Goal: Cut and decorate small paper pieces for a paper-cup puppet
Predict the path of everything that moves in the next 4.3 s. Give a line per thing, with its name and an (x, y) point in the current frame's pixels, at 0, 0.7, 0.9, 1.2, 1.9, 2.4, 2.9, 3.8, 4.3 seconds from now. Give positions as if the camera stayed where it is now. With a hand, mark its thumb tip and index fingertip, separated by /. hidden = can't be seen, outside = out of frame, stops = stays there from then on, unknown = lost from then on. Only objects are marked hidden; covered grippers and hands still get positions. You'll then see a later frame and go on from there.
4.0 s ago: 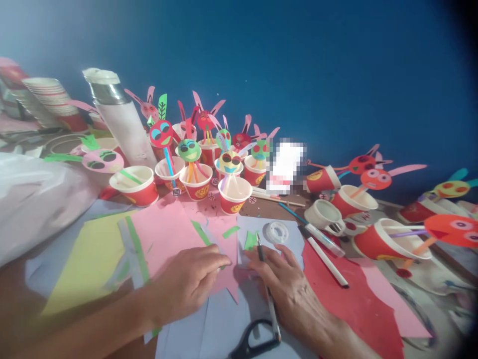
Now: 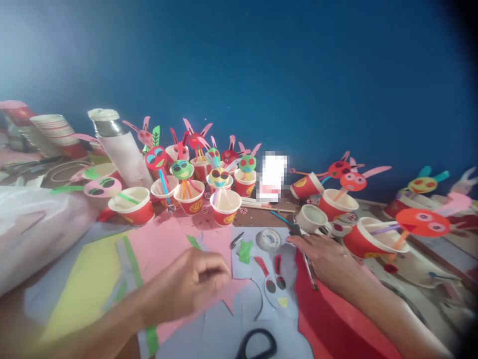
black pen: (306, 259) (298, 259) (302, 261) (301, 255) (303, 256) (294, 249) (272, 263) (263, 277) (307, 253)
pen cap: (237, 239) (237, 239) (237, 239) (237, 239) (235, 248) (226, 248) (229, 256) (233, 271) (294, 235)
right hand: (309, 248)/(288, 242) (310, 250)/(286, 244) (309, 249)/(289, 245) (304, 240)/(294, 238) (306, 251)/(315, 263) (310, 259)/(306, 257) (290, 268)/(288, 269) (277, 280)/(275, 285) (307, 236)/(308, 244)

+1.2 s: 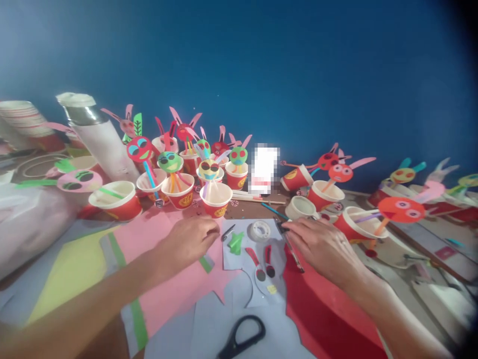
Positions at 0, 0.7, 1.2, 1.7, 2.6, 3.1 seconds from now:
black pen: (290, 245) (292, 247) (282, 240) (262, 254) (252, 268) (296, 243)
pen cap: (228, 231) (225, 241) (215, 242) (219, 249) (223, 264) (283, 227)
left hand: (216, 232)/(215, 244) (222, 245)/(218, 249) (214, 246)/(214, 250) (217, 251)/(216, 254) (221, 263)/(219, 266) (205, 238)/(209, 241)
right hand: (293, 231)/(284, 230) (294, 241)/(303, 252) (297, 248)/(294, 247) (278, 258)/(276, 259) (266, 271)/(264, 275) (296, 227)/(297, 234)

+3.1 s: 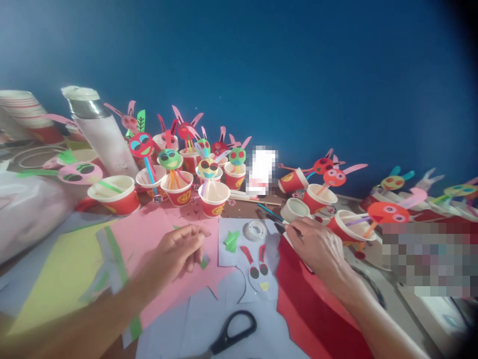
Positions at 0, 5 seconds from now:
black pen: (290, 242) (279, 228)
pen cap: (279, 226) (261, 214)
left hand: (202, 233)/(206, 237) (232, 266)/(228, 275)

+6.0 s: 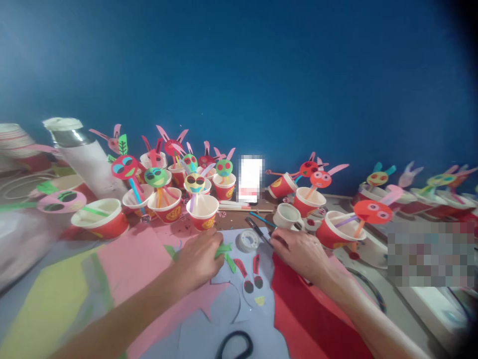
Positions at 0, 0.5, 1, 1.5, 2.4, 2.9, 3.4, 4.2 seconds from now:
white tape roll: (248, 240) (248, 240) (248, 240) (248, 240) (248, 240) (248, 240) (248, 238) (266, 227)
small green paper cutouts: (225, 253) (230, 260) (227, 265) (228, 257) (225, 246) (220, 249) stops
left hand: (221, 254)/(221, 249) (221, 255)/(223, 263) (220, 257)/(226, 258) (216, 255)/(220, 260) (219, 248)/(217, 253) (191, 272)/(177, 290) (179, 260)/(164, 278) (158, 240)/(148, 261)
right hand: (276, 238)/(275, 242) (275, 239)/(274, 242) (275, 240)/(274, 242) (276, 239)/(275, 243) (278, 237)/(276, 242) (263, 242)/(261, 233) (253, 245)/(251, 229) (270, 234)/(272, 214)

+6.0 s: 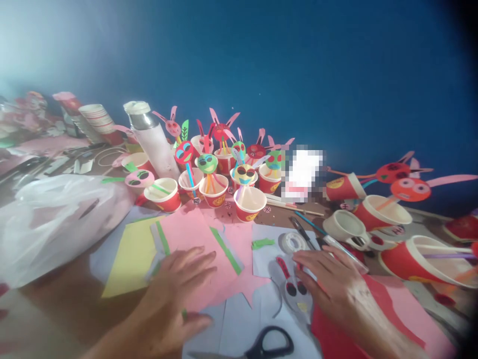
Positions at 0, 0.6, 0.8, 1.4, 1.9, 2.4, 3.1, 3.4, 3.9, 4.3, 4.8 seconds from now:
blue straw: (309, 222) (309, 222) (309, 222) (298, 212) (323, 235) (273, 262) (245, 279) (250, 267) (248, 260) stops
paper cup with yellow-faced puppet: (249, 204) (249, 204) (249, 204) (249, 204) (249, 204) (249, 204) (249, 204) (249, 204) (273, 208) (316, 208) (297, 210)
pink paper sheet with green edges: (196, 254) (188, 255) (187, 253) (186, 246) stops
left hand: (199, 309)/(213, 271) (189, 311)/(207, 293) unknown
right hand: (302, 269)/(295, 263) (309, 291)/(296, 289) (322, 257)/(307, 256) (298, 218)/(300, 214) (328, 224)/(319, 224) (279, 247)/(279, 237) (270, 254)/(267, 245) (248, 219)/(265, 182) (271, 213)/(285, 184) (310, 211)/(330, 184) (292, 216)/(312, 186)

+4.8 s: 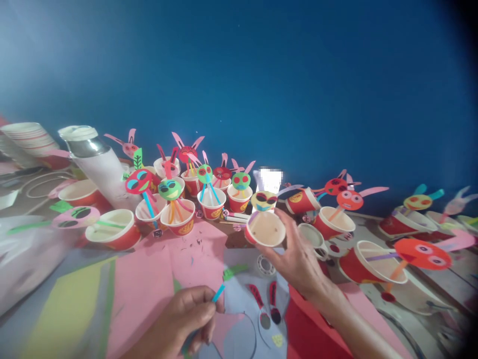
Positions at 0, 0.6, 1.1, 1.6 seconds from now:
blue straw: (214, 300) (214, 298) (211, 292) (210, 289)
paper cup with yellow-faced puppet: (265, 231) (209, 236) stops
left hand: (220, 300)/(220, 314) (216, 299)/(219, 311) (213, 292)/(217, 304) (212, 289)/(215, 301)
right hand: (260, 240)/(274, 208) (204, 251)/(216, 214) (244, 231)/(237, 227) (226, 240)/(220, 222)

